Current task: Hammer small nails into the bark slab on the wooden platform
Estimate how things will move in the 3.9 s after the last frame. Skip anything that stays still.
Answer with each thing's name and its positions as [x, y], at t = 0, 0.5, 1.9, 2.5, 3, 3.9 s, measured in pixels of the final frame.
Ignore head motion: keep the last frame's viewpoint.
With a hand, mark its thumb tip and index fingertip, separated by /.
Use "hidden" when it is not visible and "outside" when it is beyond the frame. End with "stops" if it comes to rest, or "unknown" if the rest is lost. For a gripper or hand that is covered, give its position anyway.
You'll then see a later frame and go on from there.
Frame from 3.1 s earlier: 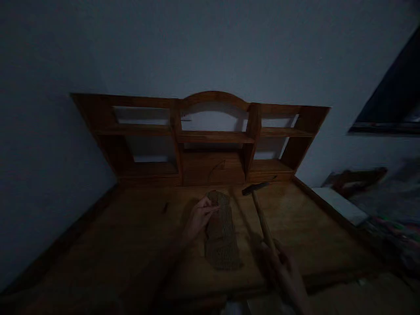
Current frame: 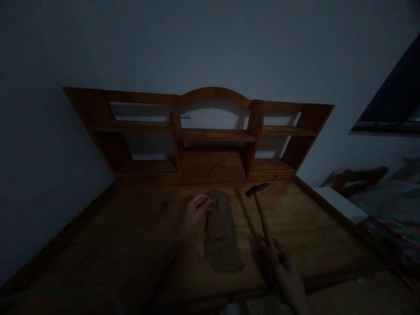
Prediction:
wooden-handled hammer: [263, 219] [261, 218] [238, 227] [240, 228] [241, 228] [258, 221]
small metal nail: [212, 203] [217, 207] [216, 212] stops
left hand: [211, 201]/[210, 201] [217, 210]/[217, 211] [217, 214]/[219, 216] [217, 213]/[219, 215] [217, 214]/[219, 216] [221, 214]/[217, 213]
right hand: [265, 243]/[265, 241] [263, 242]/[262, 241] [252, 274]/[252, 259] unknown

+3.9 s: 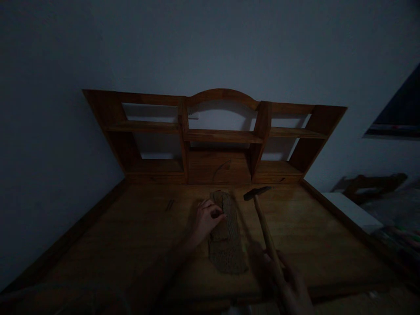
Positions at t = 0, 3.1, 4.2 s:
wooden-handled hammer: [264, 225] [274, 225] [271, 222]
small metal nail: [171, 205] [182, 189] [223, 214]
left hand: [226, 215]/[222, 214] [189, 189]/[186, 191] [222, 216]/[222, 217]
right hand: [271, 259]/[272, 254] [279, 248]/[272, 248] [273, 246]/[270, 247]

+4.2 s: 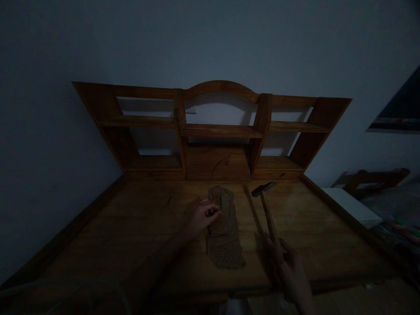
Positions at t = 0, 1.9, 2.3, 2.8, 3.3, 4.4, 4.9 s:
wooden-handled hammer: [269, 217] [242, 233] [239, 236] [237, 235] [246, 232] [251, 231] [239, 239]
right hand: [270, 241]/[268, 242] [254, 285]/[253, 267] [252, 286]/[253, 267] [253, 289]/[251, 266] [258, 281]/[258, 264] [264, 277]/[261, 263] [250, 285]/[248, 268]

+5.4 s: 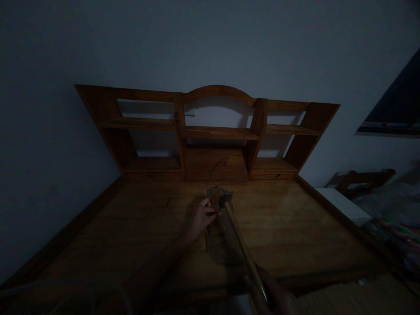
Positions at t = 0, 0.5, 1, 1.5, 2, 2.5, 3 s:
wooden-handled hammer: [238, 234] [236, 240] [264, 220] [269, 219] [270, 219] [268, 216] [267, 215]
small metal nail: [169, 200] [169, 200] [169, 200] [182, 203] [196, 206] [219, 213] [219, 214]
left hand: [219, 213]/[219, 215] [220, 214]/[217, 217] [213, 210]/[210, 210] unknown
right hand: [248, 280]/[247, 264] [245, 282]/[244, 269] [272, 259]/[265, 248] [278, 246]/[268, 243] [277, 242]/[268, 241] [274, 241]/[268, 237] [274, 241]/[268, 238]

